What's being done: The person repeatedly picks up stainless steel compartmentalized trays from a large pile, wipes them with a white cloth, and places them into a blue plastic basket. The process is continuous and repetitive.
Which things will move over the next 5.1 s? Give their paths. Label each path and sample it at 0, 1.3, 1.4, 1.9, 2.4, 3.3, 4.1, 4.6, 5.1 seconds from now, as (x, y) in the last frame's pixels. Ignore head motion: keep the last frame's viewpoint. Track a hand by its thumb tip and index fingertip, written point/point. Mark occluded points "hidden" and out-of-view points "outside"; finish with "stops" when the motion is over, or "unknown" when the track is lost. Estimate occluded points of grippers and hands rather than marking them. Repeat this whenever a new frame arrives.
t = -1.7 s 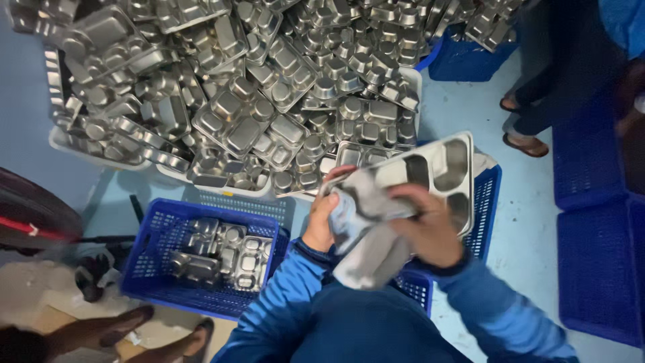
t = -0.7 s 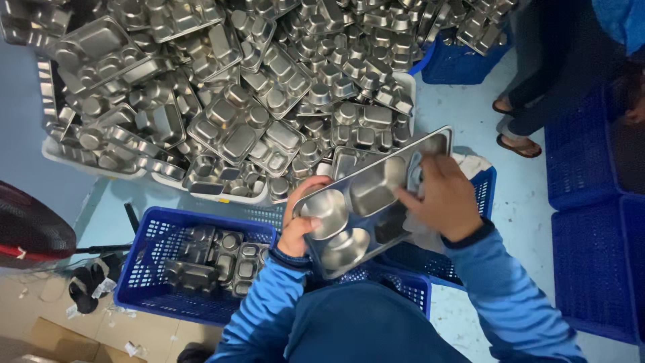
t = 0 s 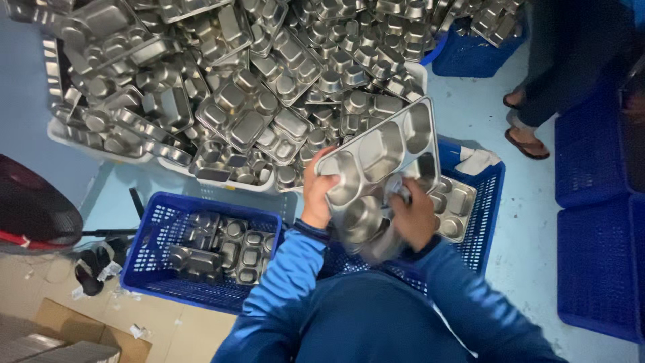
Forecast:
steel compartment tray: (378, 173) (412, 260) (416, 258) (456, 197) stops
white cloth: (388, 222) (439, 297) (441, 298) (444, 299) (416, 230) (263, 225) (277, 247) (273, 236) (271, 223)
left hand: (335, 180)/(334, 147) (420, 248)/(417, 243) (430, 251)/(427, 241) (421, 253)/(400, 242) (411, 224)/(406, 212) (257, 216)/(257, 205) (253, 250)/(267, 244) (261, 254)/(263, 242) (277, 235)/(262, 223)
right hand: (394, 195)/(395, 183) (458, 266)/(454, 270) (465, 267)/(461, 271) (448, 267)/(449, 263) (430, 224)/(423, 210) (274, 216)/(276, 205) (297, 233)/(294, 216) (294, 227)/(291, 208) (284, 219)/(282, 207)

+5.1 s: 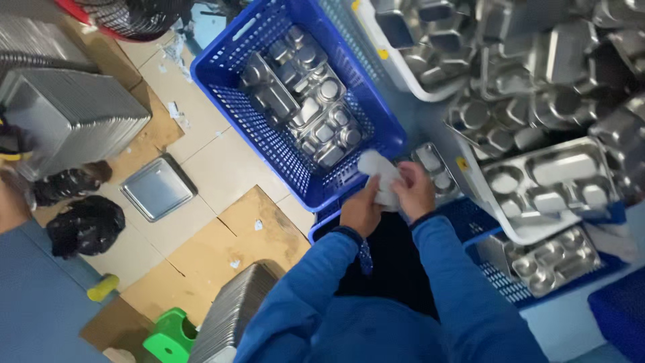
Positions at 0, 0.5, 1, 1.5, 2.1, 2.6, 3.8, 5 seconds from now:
white cloth: (381, 177) (379, 147) (369, 155) (415, 215) (522, 320) (570, 335) outside outside
steel compartment tray: (270, 87) (270, 87) (300, 99) (399, 197) outside outside outside outside
left hand: (380, 204)/(374, 172) (371, 162)/(368, 151) (318, 125)/(291, 120) (383, 249)/(359, 205) (528, 361)/(535, 323) (574, 312)/(559, 304) outside outside
right hand: (396, 183)/(406, 164) (401, 159)/(392, 152) (384, 176)/(377, 164) (419, 197)/(411, 184) (508, 335)/(514, 307) (574, 348)/(567, 316) outside outside

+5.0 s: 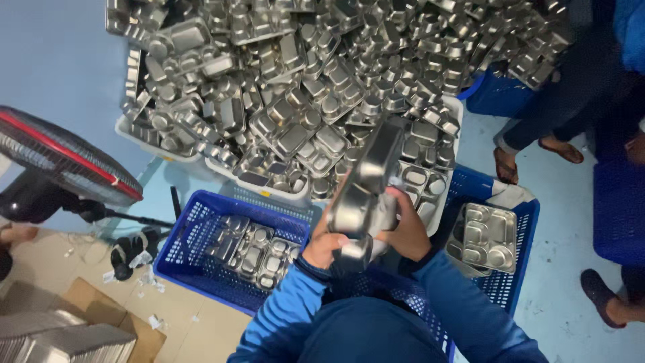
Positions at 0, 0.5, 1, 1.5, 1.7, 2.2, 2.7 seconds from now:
white cloth: (384, 214) (424, 194) (420, 235) (430, 216) (446, 191) (428, 232) (429, 240)
steel compartment tray: (365, 194) (361, 209) (380, 221) (397, 199) (389, 211) (342, 204) (388, 174)
left hand: (336, 238)/(350, 202) (307, 244)/(330, 204) (320, 262)/(360, 223) (372, 275)/(391, 201) (363, 300)/(399, 232) (275, 223)/(297, 193) (383, 258)/(419, 214)
right hand: (378, 234)/(387, 193) (404, 216)/(433, 174) (430, 200)/(434, 179) (425, 217)/(404, 205) (443, 187)/(422, 178) (429, 192)/(417, 189) (436, 206)/(409, 195)

